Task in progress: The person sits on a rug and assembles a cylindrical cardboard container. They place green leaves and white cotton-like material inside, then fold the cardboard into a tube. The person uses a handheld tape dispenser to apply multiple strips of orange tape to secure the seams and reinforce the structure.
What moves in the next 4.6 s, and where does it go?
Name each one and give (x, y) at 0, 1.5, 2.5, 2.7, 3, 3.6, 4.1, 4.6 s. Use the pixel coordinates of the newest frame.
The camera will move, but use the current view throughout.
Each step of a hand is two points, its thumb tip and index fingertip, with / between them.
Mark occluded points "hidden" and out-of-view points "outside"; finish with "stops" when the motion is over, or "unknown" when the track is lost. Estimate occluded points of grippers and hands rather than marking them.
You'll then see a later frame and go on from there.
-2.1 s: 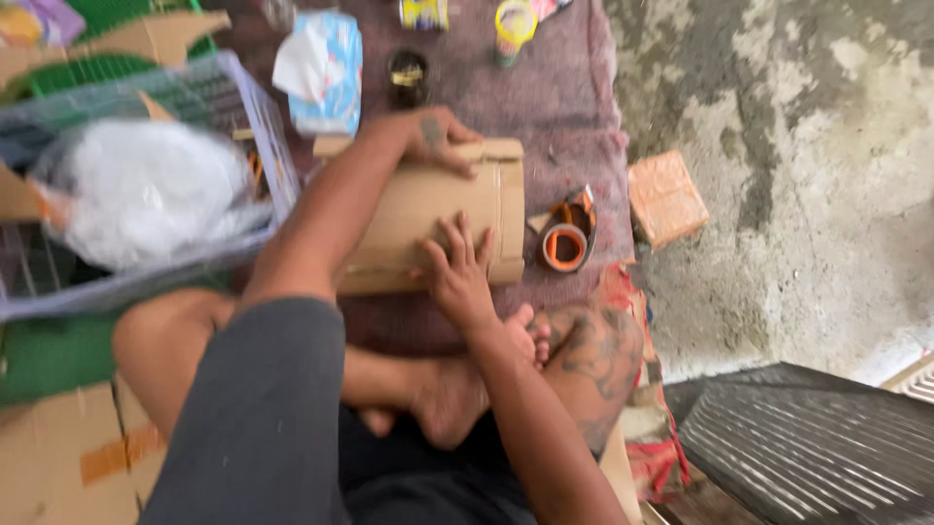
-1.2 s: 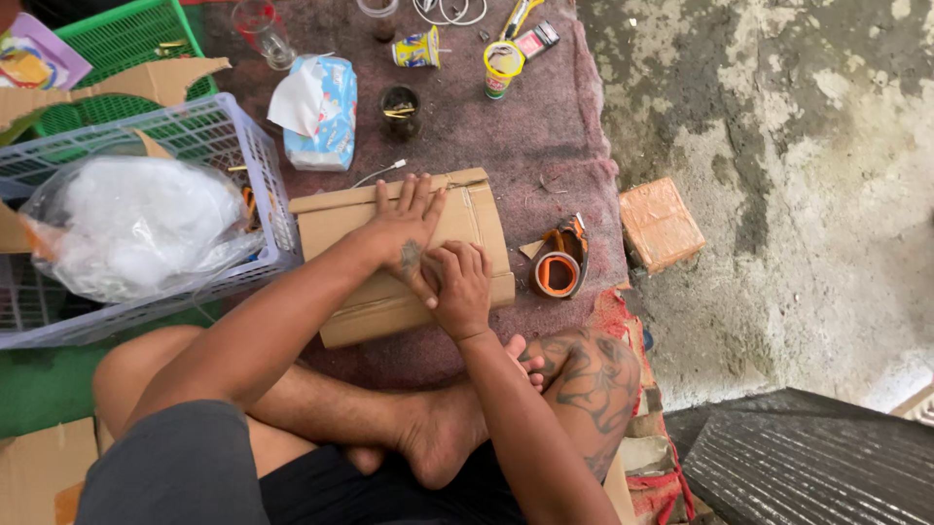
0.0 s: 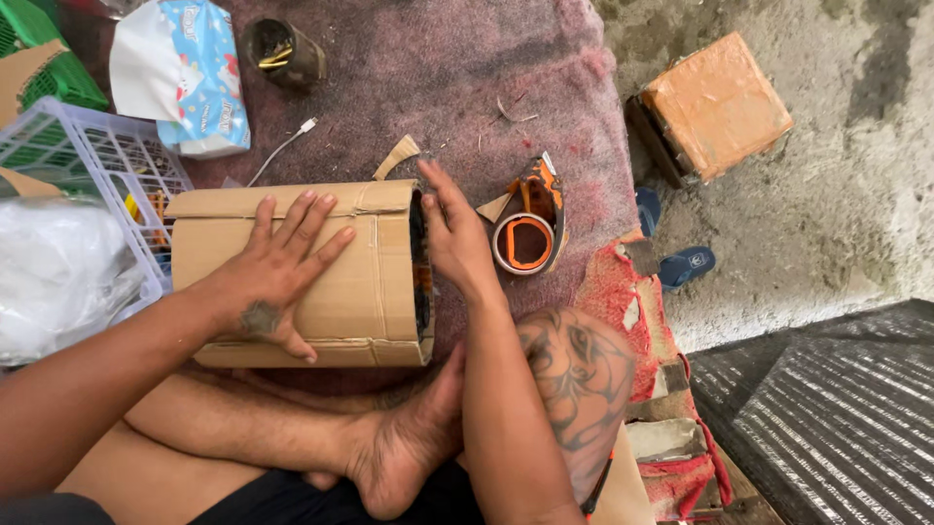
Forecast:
brown cardboard tube: (301, 274) (328, 263) (354, 252) (349, 248) (339, 240) (337, 233) (333, 216) (332, 231)
left hand: (304, 363)/(352, 227) (360, 337)/(370, 193) (382, 313)/(381, 174) (380, 307)/(379, 160) (358, 282)/(368, 131) (367, 280)/(367, 138) (371, 263)/(369, 116) (377, 274)/(388, 135)
right hand: (435, 188)/(435, 155) (448, 240)/(465, 208) (389, 206)/(396, 141) (446, 299)/(430, 206) (610, 310)/(634, 285) (450, 273)/(466, 240) (448, 256)/(469, 208) (420, 272)/(397, 225)

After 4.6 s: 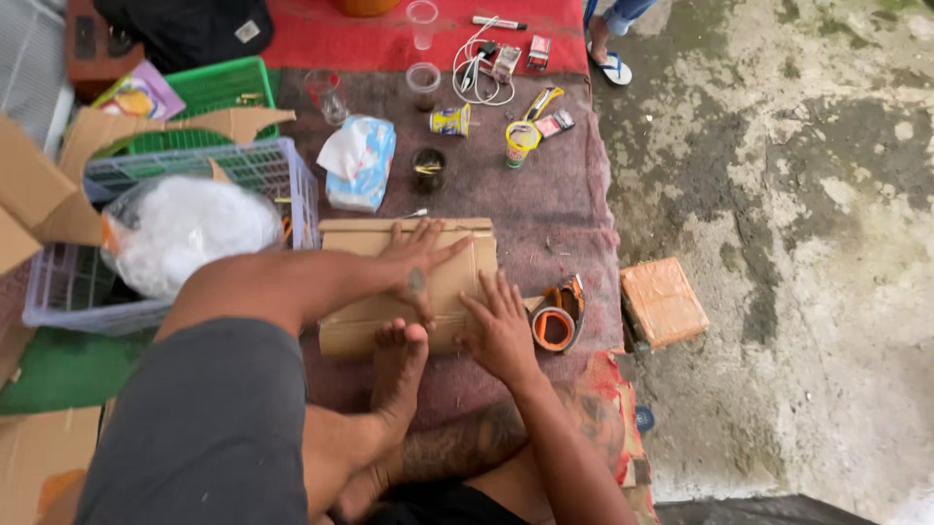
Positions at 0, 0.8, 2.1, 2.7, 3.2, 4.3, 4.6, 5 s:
brown cardboard tube: (409, 286) (422, 251) (399, 260) (400, 264) (401, 265) (398, 274) stops
orange tape dispenser: (556, 318) (556, 318) (556, 318) (565, 328) (589, 277) (497, 242) (492, 243) (474, 236)
small triangular cardboard scrap: (531, 302) (531, 302) (531, 302) (531, 302) hidden (536, 204) stops
left hand: (425, 330)/(470, 237) (428, 297)/(481, 215) (443, 325)/(440, 216) (442, 334)/(447, 227) (448, 336)/(451, 230) (468, 271)/(452, 209) (458, 203)/(456, 196) (471, 186)/(478, 216)
right hand: (463, 336)/(464, 294) (462, 307)/(465, 274) (473, 323)/(469, 287) (567, 320)/(607, 333) (599, 287)/(596, 276) (506, 259)/(504, 243) (503, 255)/(510, 240) (487, 244)/(498, 224)

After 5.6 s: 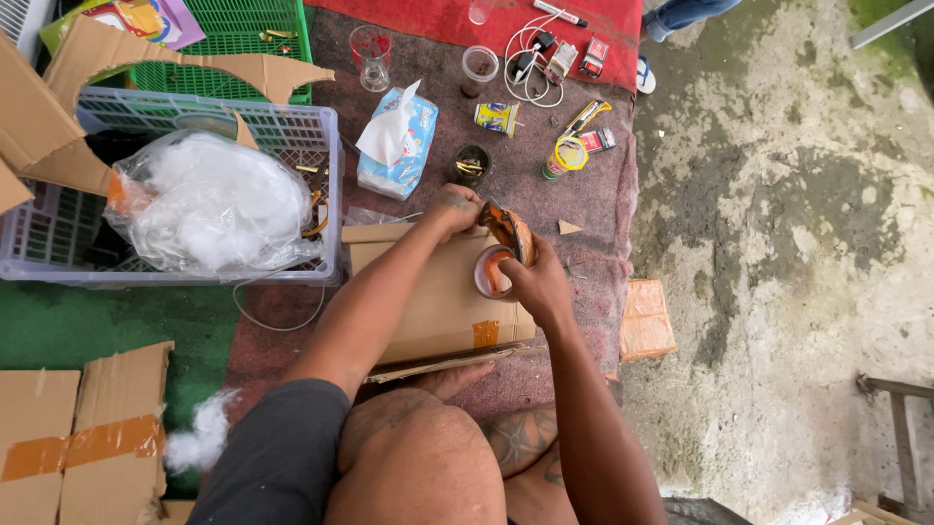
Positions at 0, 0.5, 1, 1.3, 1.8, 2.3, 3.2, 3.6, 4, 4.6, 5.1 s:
orange tape dispenser: (501, 255) (505, 279) (501, 279) (499, 275) (500, 274) (499, 272) (497, 271) (498, 273) (499, 273) (498, 274) (502, 286)
left hand: (493, 201)/(487, 210) (492, 204)/(480, 206) (487, 209)/(474, 207) (485, 213)/(476, 211) (479, 216)/(476, 213) (476, 212)/(475, 212) (477, 214)/(484, 218) (474, 268)/(478, 225) (459, 310)/(470, 217) (463, 315)/(471, 218) (468, 312)/(469, 219)
right hand: (505, 262)/(534, 233) (501, 292)/(527, 255) (497, 295)/(520, 257) (496, 295)/(518, 256) (495, 294)/(517, 255) (496, 290)/(516, 252) (496, 289)/(514, 252) (496, 293)/(513, 253) (493, 292)/(512, 252) (496, 297)/(512, 254) (495, 310)/(516, 266)

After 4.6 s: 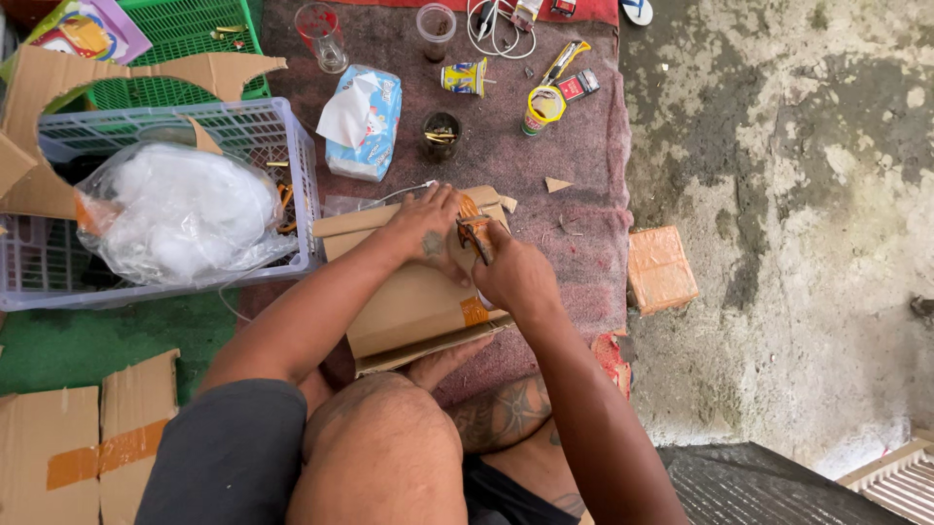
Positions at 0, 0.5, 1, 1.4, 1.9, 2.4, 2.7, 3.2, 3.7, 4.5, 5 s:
orange tape dispenser: (476, 244) (480, 255) (492, 293) (492, 294) (508, 342) (511, 342) (527, 331) (567, 299) (523, 268) (477, 251) (424, 202)
left hand: (457, 289)/(454, 189) (462, 286)/(453, 191) (458, 285)/(451, 195) (478, 262)/(450, 193) (484, 261)/(455, 192) (490, 274)/(465, 198) (492, 302)/(464, 201) (485, 305)/(464, 199) (480, 241)/(457, 203) (414, 184)/(413, 193) (402, 151)/(404, 178)
right hand: (483, 267)/(495, 220) (483, 280)/(500, 232) (492, 321)/(509, 275) (491, 316)/(508, 273) (505, 371)/(526, 326) (505, 342)/(518, 328) (510, 326)/(522, 326) (588, 303)/(551, 258) (530, 281)/(518, 266) (485, 260)/(503, 209) (423, 227)/(436, 171)

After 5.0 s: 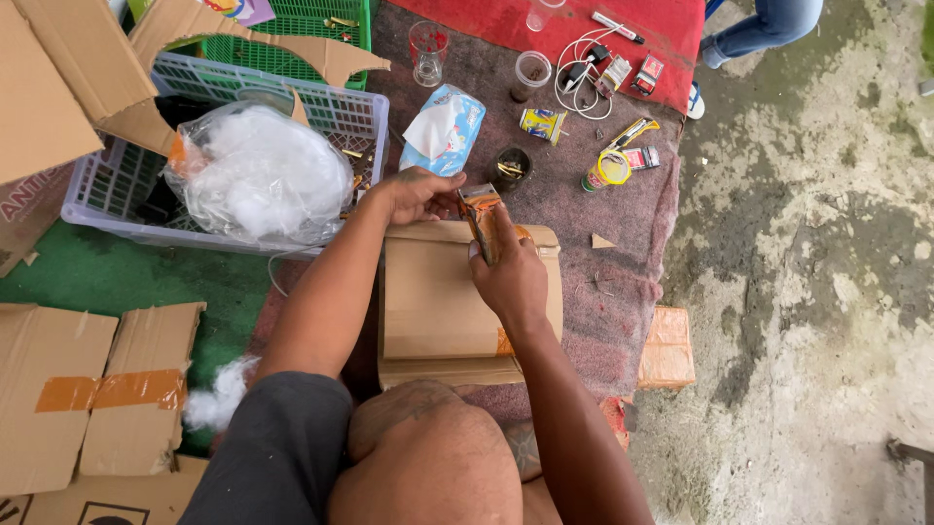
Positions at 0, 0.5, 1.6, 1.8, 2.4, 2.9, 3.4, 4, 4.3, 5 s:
orange tape dispenser: (483, 226) (482, 223) (478, 276) (474, 273) (468, 274) (467, 274) (464, 270) (466, 264) (466, 271) (473, 305)
left hand: (471, 173)/(464, 198) (482, 184)/(468, 214) (470, 204)/(457, 210) (468, 201)/(458, 207) (463, 222)/(448, 213) (461, 219)/(472, 222) (463, 215)/(460, 223) (444, 328)/(445, 216) (447, 322)/(448, 215) (448, 326)/(452, 219)
right hand: (474, 248)/(502, 201) (473, 247)/(499, 200) (465, 304)/(500, 260) (462, 304)/(498, 256) (462, 300)/(492, 254) (462, 301)/(490, 255) (461, 294)/(489, 250) (466, 286)/(489, 244) (465, 299)/(492, 251) (463, 333)/(499, 288)

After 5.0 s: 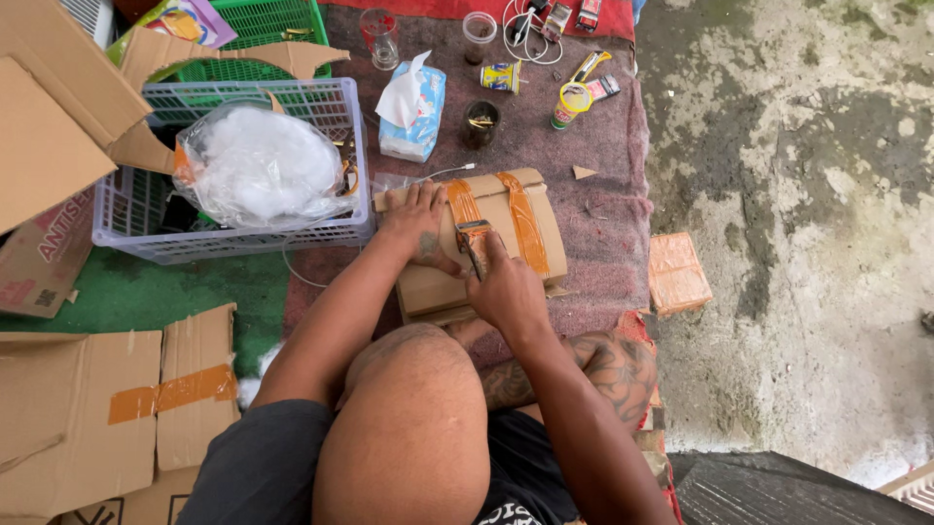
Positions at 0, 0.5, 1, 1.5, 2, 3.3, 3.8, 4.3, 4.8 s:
brown cardboard tube: (476, 244) (474, 244) (472, 243) (474, 241) (465, 242) (506, 237) stops
orange tape dispenser: (476, 249) (477, 259) (477, 260) (490, 299) (512, 280) (533, 239) (500, 212) (461, 220) (455, 226)
left hand: (460, 281)/(439, 185) (457, 282)/(441, 185) (450, 294)/(471, 215) (482, 270)/(469, 213) (469, 280)/(464, 214) (454, 234)/(437, 235) (491, 164)/(481, 173) (455, 151)/(444, 156) (451, 173)/(443, 175)
right hand: (473, 276)/(496, 229) (477, 285)/(499, 240) (478, 284)/(497, 239) (490, 320)/(506, 288) (503, 261)/(508, 262) (544, 268)/(562, 216) (505, 250)/(526, 200) (455, 246)/(483, 200) (453, 249)/(475, 203)

